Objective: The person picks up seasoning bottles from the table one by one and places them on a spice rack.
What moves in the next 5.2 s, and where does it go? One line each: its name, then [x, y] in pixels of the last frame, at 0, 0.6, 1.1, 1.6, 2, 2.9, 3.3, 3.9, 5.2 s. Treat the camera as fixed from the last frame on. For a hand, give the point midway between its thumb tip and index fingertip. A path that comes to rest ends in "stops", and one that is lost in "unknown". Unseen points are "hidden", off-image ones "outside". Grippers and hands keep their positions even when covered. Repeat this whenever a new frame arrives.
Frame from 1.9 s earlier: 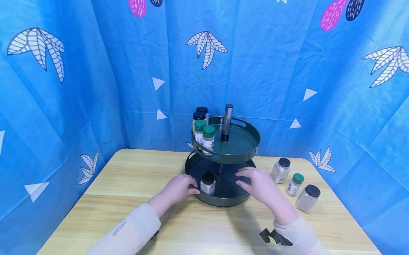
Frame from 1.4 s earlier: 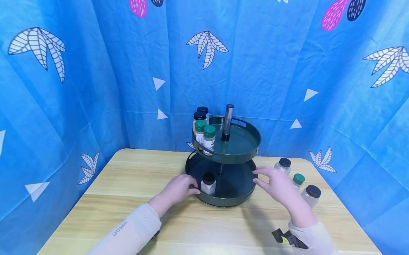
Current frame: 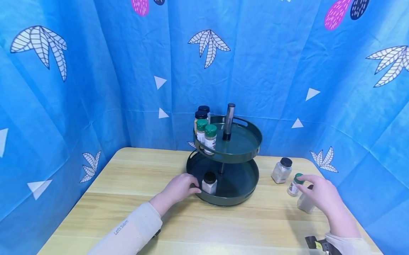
black-capped jar of grayish seasoning: [306, 202] [306, 202] [309, 200] [308, 199] [308, 200] [305, 203] [303, 201] [297, 197] [273, 186]
right hand: [296, 183] [306, 187] [306, 189] [307, 190] [308, 190] [305, 193] [304, 192] [298, 188] [274, 177]

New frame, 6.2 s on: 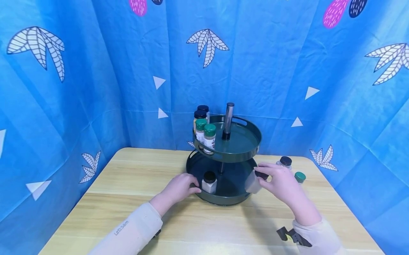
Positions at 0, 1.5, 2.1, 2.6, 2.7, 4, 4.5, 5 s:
black-capped jar of grayish seasoning: [255, 181] [233, 182] [228, 185] [224, 186] stops
right hand: [255, 174] [231, 177] [225, 180] [220, 182] [219, 182] [220, 181] [225, 179] [234, 178]

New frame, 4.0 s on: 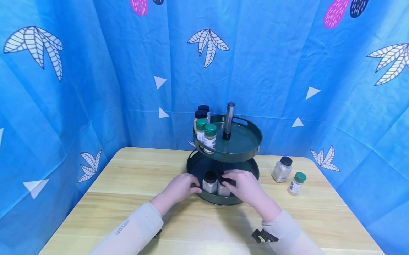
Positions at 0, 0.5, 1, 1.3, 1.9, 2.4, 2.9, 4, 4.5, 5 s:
right hand: [220, 181] [226, 179] [234, 178] [241, 175] [252, 169] [258, 166] [264, 162] [276, 160] [278, 159] [279, 159]

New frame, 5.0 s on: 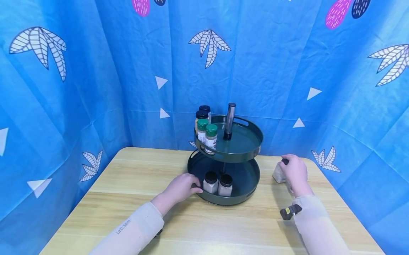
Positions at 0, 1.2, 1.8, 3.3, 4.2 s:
black-capped jar of whitish seasoning: [280, 171] [280, 174] [278, 177] [269, 180] [263, 179]
right hand: [280, 160] [280, 162] [278, 166] [268, 166] [263, 164]

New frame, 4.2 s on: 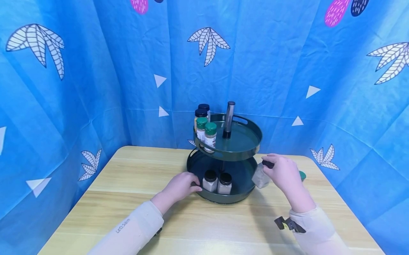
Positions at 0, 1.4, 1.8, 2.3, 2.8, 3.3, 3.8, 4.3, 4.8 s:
black-capped jar of whitish seasoning: [262, 175] [244, 179] [240, 181] stops
right hand: [262, 162] [241, 169] [237, 171] [234, 175] [234, 176] [234, 177] [237, 176] [242, 175] [253, 173]

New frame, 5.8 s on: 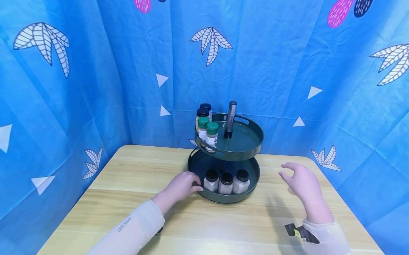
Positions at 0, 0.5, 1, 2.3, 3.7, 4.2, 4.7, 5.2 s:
small green-capped spice bottle: [291, 191] [291, 191] [291, 191] [294, 183] [293, 185] [291, 185] [288, 183] [285, 178]
right hand: [279, 170] [287, 170] [292, 172] [295, 174] [294, 176] [292, 176] [290, 174] [287, 170]

